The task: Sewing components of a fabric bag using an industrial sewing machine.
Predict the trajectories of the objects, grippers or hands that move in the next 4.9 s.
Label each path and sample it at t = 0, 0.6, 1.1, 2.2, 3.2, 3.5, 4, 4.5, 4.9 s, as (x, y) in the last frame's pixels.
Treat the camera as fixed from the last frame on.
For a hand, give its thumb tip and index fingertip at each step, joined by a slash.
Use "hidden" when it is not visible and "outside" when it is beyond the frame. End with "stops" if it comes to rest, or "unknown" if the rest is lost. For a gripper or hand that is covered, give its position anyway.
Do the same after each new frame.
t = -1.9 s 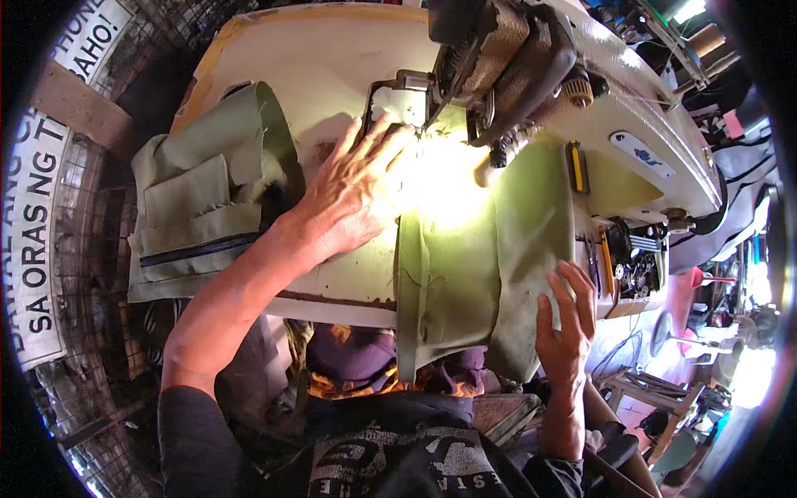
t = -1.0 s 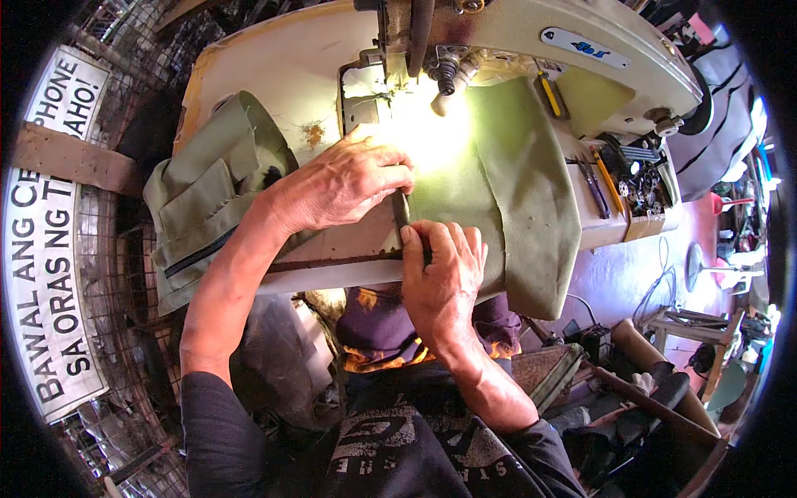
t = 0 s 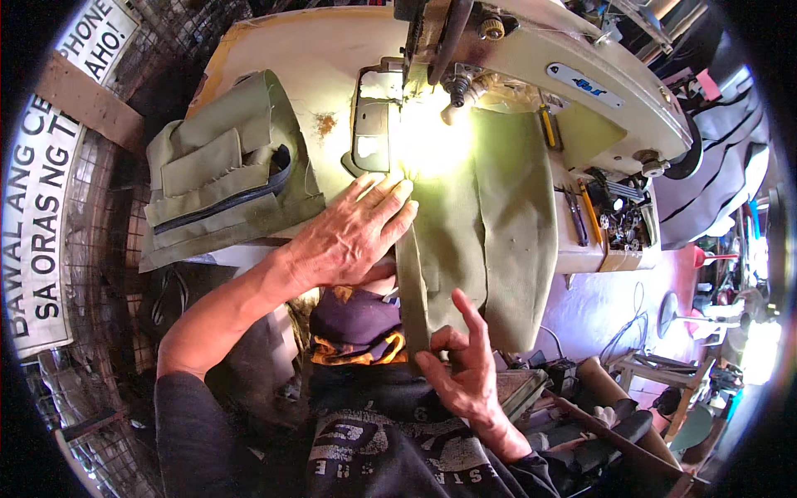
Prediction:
plain olive fabric panel with edge strip: (477, 227) (440, 220) (434, 230) (461, 200) (483, 208) (488, 190) (487, 198) (400, 288) (400, 288)
olive zippered bag panel with striped handle: (230, 174) (230, 174) (230, 174) (230, 174) (230, 174) (230, 174) (230, 174) (206, 182) (205, 163)
left hand: (393, 247)/(413, 204) (362, 172)/(385, 147) (339, 167)/(361, 154) (384, 242)/(401, 207) (377, 233)/(397, 198) (394, 167)/(400, 139) (231, 219)/(215, 177) (171, 243)/(165, 213) unknown
right hand: (416, 361)/(453, 294) (502, 261)/(519, 217) (473, 260)/(472, 226) (442, 213)/(454, 172) (407, 173)/(402, 145) (416, 190)/(408, 163) (398, 200)/(387, 170) (349, 263)/(354, 194) (304, 357)/(284, 274)

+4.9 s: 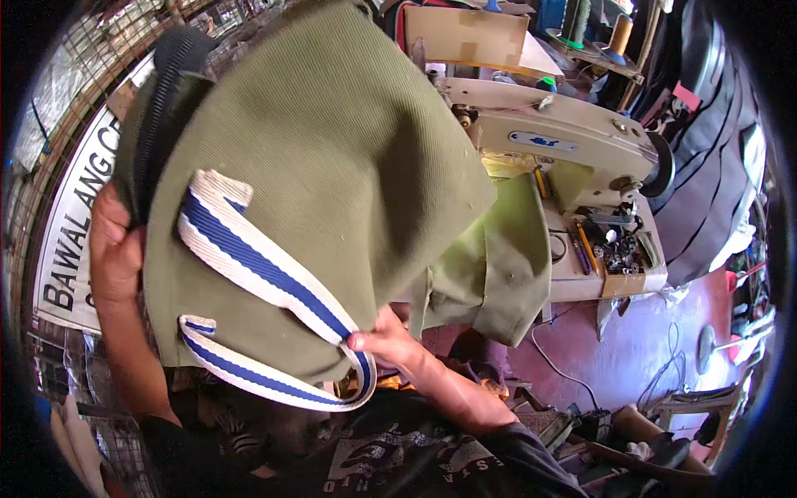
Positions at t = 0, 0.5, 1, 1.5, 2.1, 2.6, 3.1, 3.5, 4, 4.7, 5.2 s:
plain olive fabric panel with edge strip: (488, 268) (488, 268) (488, 268) (488, 268) (488, 268) (416, 296) (415, 286) (414, 282) hidden hidden hidden
olive zippered bag panel with striped handle: (305, 199) (549, 300) (523, 272) (524, 275) (516, 271) (507, 275) (496, 266) (494, 262) (497, 260) stops
left hand: (156, 227)/(166, 160) (477, 279)/(470, 244) (442, 240)/(439, 202) (458, 241)/(462, 213) (436, 248)/(440, 230) (436, 230)/(442, 215) (428, 234)/(437, 216) (427, 237)/(435, 217) (426, 238)/(427, 223) (429, 246)/(437, 223) (438, 254)/(437, 233)
right hand: (349, 341)/(338, 295) (588, 345)/(603, 304) (571, 292)/(580, 252) (574, 301)/(586, 264) (566, 275)/(589, 224) (454, 243)/(454, 224) (452, 221)/(452, 208) (447, 225)/(446, 206) (444, 229)/(443, 209) (445, 232)/(445, 212) (442, 225)/(448, 195)

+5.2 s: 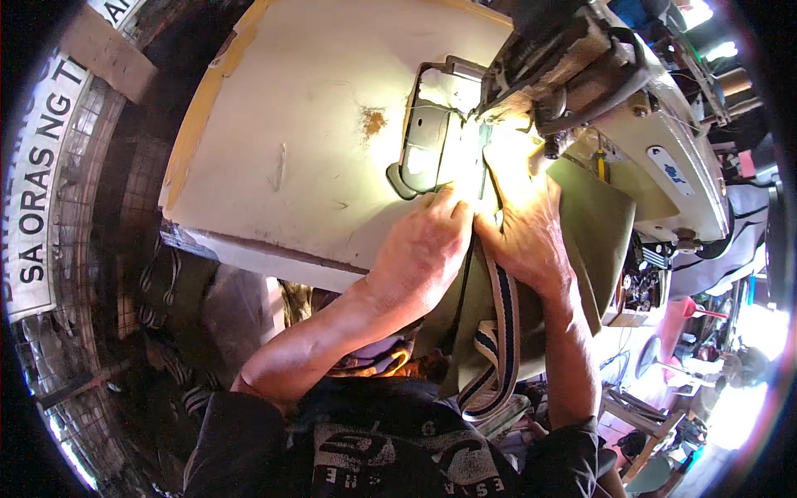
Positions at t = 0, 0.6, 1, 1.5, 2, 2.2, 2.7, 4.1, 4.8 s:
plain olive fabric panel with edge strip: hidden (416, 294) (407, 326) (411, 322) (412, 307) (416, 303) (414, 313) (434, 272) (437, 261)
olive zippered bag panel with striped handle: (542, 274) (540, 282) (541, 283) (544, 277) (539, 276) (540, 275) (541, 269) (547, 256) (551, 247)
left hand: (456, 239)/(464, 210) (405, 203)/(422, 174) (437, 230)/(445, 216) (441, 207)/(434, 189) (435, 195)/(433, 185) (430, 183)/(427, 184) (439, 210)/(444, 189) (440, 205)/(453, 175) (441, 194)/(456, 165)
right hand: (475, 200)/(493, 155) (472, 223)/(471, 198) (475, 220)/(470, 190) (477, 226)/(469, 198) (467, 220)/(478, 184) (453, 223)/(464, 176) (452, 228)/(463, 180) (462, 238)/(465, 190) (462, 222)/(462, 176)

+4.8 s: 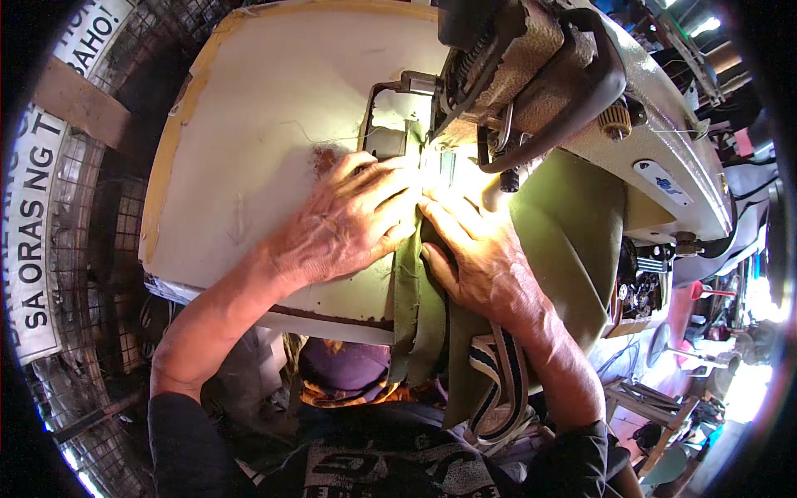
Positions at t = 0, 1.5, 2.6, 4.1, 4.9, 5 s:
plain olive fabric panel with edge strip: (405, 299) (408, 294) (403, 343) (403, 280) stops
olive zippered bag panel with striped handle: (529, 274) (536, 291) (532, 293) stops
left hand: (404, 228)/(418, 195) (396, 228)/(427, 230) (392, 302)/(414, 291) (407, 334)/(402, 313) (405, 337)/(416, 316) (406, 337)/(416, 318)
right hand: (431, 253)/(426, 205) (401, 374)/(409, 363) (440, 354)/(443, 321) (428, 368)/(427, 332) (429, 372)/(427, 339) (427, 375)/(426, 341)

